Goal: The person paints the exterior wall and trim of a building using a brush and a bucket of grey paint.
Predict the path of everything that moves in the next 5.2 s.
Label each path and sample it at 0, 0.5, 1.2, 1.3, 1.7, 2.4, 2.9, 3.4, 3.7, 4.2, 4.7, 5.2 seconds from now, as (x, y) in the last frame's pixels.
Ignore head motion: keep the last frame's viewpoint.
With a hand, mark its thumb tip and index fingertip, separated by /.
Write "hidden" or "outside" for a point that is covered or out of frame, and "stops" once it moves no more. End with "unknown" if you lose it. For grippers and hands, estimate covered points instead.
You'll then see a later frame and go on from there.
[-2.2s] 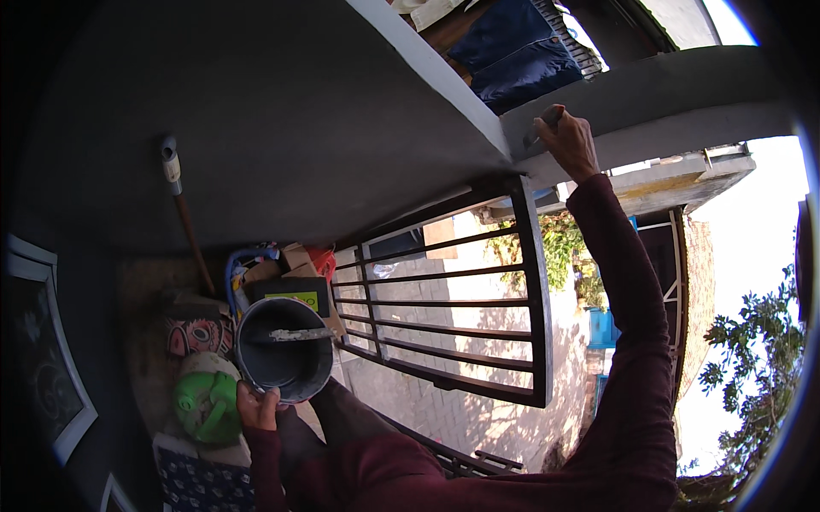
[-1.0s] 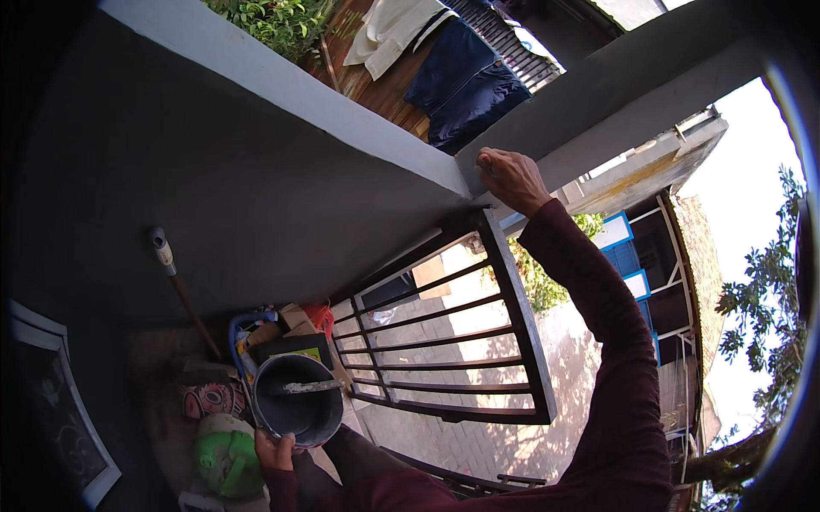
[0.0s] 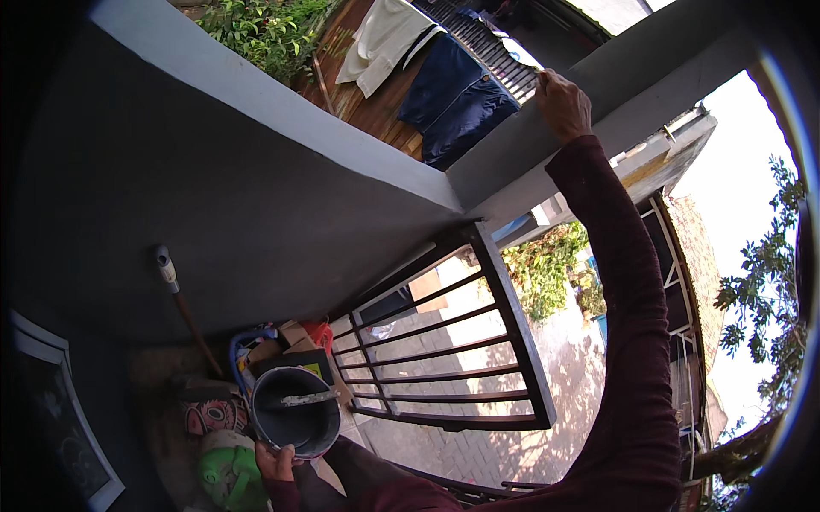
paint brush: (543, 78) (562, 69) (597, 76) (615, 52) (554, 91) (583, 102) (546, 134) (579, 133) (604, 122) (568, 147) (602, 148) (562, 153)
right hand: (538, 82)/(545, 82) (558, 69)/(562, 69) (589, 69)/(593, 70) (605, 51)/(611, 51) (554, 87)/(560, 92) (574, 94)/(578, 100) (550, 132)/(556, 131) (567, 149)/(571, 140) (600, 119)/(599, 122) (570, 147)/(569, 142) (601, 164)/(604, 149) (566, 171)/(571, 153)

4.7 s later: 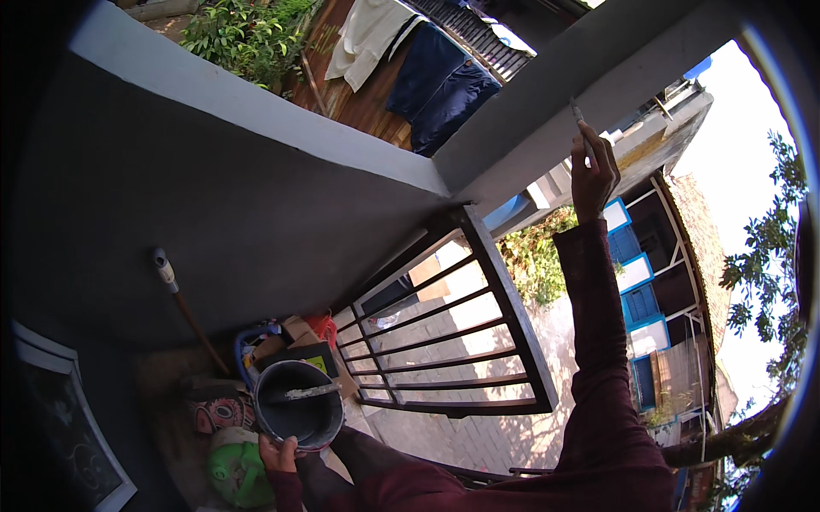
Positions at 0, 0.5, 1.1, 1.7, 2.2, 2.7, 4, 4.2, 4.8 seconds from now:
paint brush: (582, 123) (542, 130) (582, 164) (508, 198) (488, 204) (539, 177) (439, 368) (366, 401) (345, 404)
bucket of grey paint with stir stick: (299, 406) (294, 408) (297, 412) (277, 422) (269, 434) (276, 426) (332, 391) (339, 391) (339, 397)
left hand: (290, 439)/(278, 431) (287, 440)/(274, 430) (287, 444)/(277, 441) (267, 460)/(261, 450) (261, 470)/(254, 459) (262, 458)/(258, 452) (320, 434)/(304, 432) (327, 432)/(313, 429) (327, 434)/(313, 430)
right hand: (582, 139)/(584, 124) (546, 148)/(550, 130) (585, 179)/(583, 166) (517, 207)/(512, 197) (482, 207)/(484, 199) (536, 180)/(537, 173) (448, 371)/(442, 359) (374, 412)/(365, 400) (356, 408)/(349, 400)

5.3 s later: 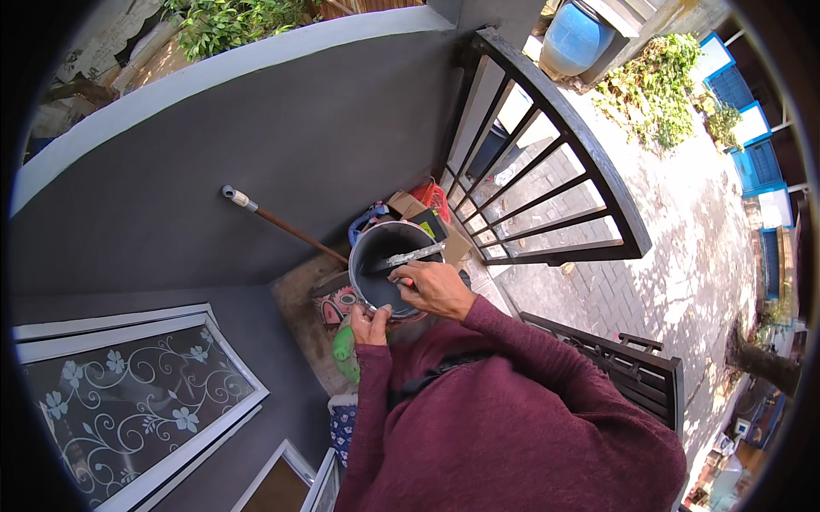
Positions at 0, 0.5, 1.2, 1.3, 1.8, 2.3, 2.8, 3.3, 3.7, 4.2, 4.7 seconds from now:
paint brush: (401, 279) (415, 261) hidden hidden hidden hidden hidden hidden hidden hidden hidden
bucket of grey paint with stir stick: (396, 270) (397, 270) (408, 222) (406, 225) (400, 222) (406, 219) (411, 211) (405, 207) (408, 215) stops
left hand: (385, 305)/(376, 305) (384, 303)/(376, 299) (404, 250)/(398, 251) (403, 256)/(399, 255) (402, 250)/(395, 253) (411, 244)/(399, 247) (414, 241)/(405, 246) (414, 241)/(408, 241) (415, 244)/(407, 247) (423, 247)/(417, 241) (411, 249)/(405, 248)
right hand: (403, 287)/(397, 278) (423, 254)/(425, 257) unknown

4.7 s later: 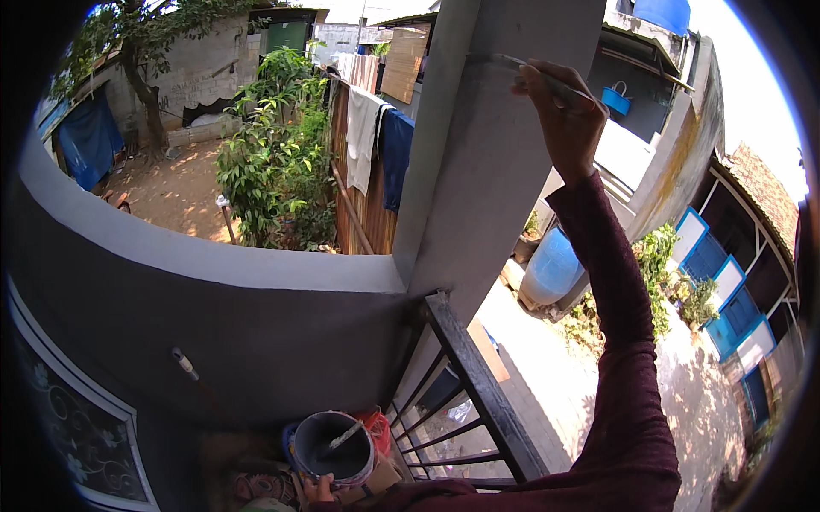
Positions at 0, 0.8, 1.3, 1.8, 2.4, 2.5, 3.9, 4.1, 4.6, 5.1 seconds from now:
paint brush: (533, 70) (472, 246) (470, 220) (444, 307) (440, 296) (442, 297) (541, 34) outside outside outside
bucket of grey paint with stir stick: (333, 451) (337, 454) (337, 455) (341, 456) (338, 453) (340, 454) (325, 457) (321, 446) (323, 429) (315, 460)
left hand: (325, 477)/(321, 473) (330, 482)/(325, 479) (331, 484)/(326, 481) (332, 484)/(326, 480) (331, 480)/(327, 480) (331, 481)/(326, 480) (318, 476)/(315, 474) (315, 468)/(311, 465) (315, 461)/(311, 459) (305, 478)/(301, 476)
right hand: (522, 83)/(527, 72) (471, 259)/(474, 242) (475, 234)/(465, 220) (450, 320)/(442, 309) (456, 315)/(442, 302) (453, 308)/(443, 295) (549, 47)/(542, 34) outside outside outside

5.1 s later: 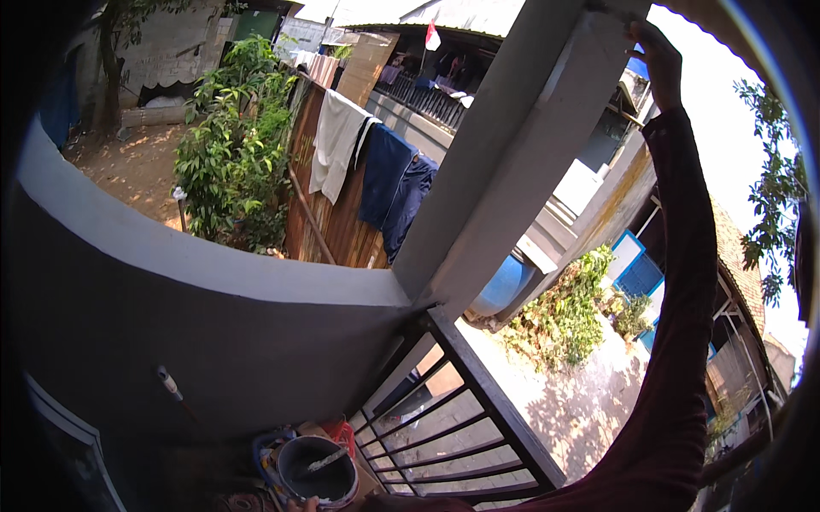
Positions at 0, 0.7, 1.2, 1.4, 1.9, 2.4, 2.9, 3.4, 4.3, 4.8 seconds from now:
paint brush: (618, 17) (421, 488) (364, 457) (357, 427) (349, 409) (341, 405) (342, 402) (366, 394) (356, 404) (358, 404)
bucket of grey paint with stir stick: (318, 471) outside outside outside outside outside outside outside outside outside
left hand: (313, 492)/(305, 489) outside outside outside outside outside outside outside outside outside
right hand: (642, 36)/(635, 24) (436, 491)/(432, 485) (371, 455)/(369, 452) (362, 432)/(358, 427) (351, 416)/(354, 407) (340, 409)/(341, 403) (340, 406)/(342, 399) (366, 398)/(368, 392) (358, 407)/(358, 401) (362, 409)/(365, 403)

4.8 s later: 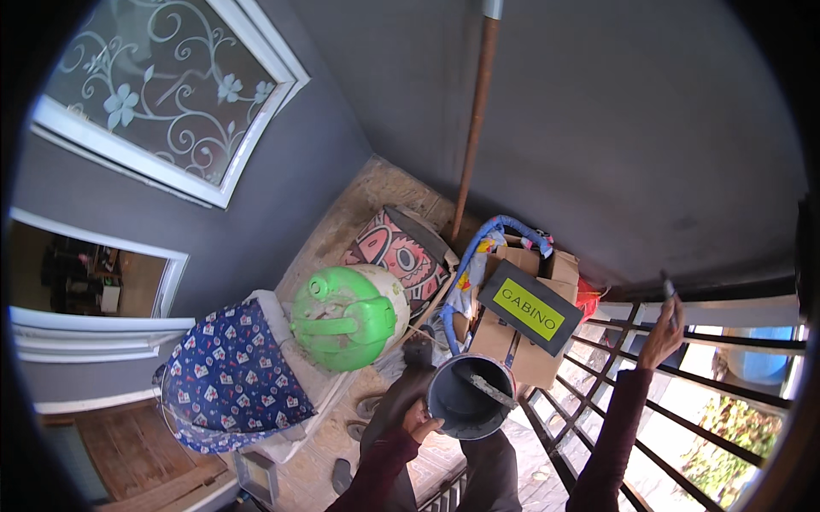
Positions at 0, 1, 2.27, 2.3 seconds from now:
paint brush: (670, 292) (639, 368) (596, 354) (593, 353)
bucket of grey paint with stir stick: (471, 397) (504, 430) (477, 473) (478, 475)
left hand: (441, 422)/(437, 402) (478, 463)/(463, 454) (452, 506)/(440, 496) (453, 507)/(441, 497)
right hand: (671, 303)/(673, 299) (663, 367)/(655, 366) (611, 355)/(604, 356) (608, 356)/(601, 357)

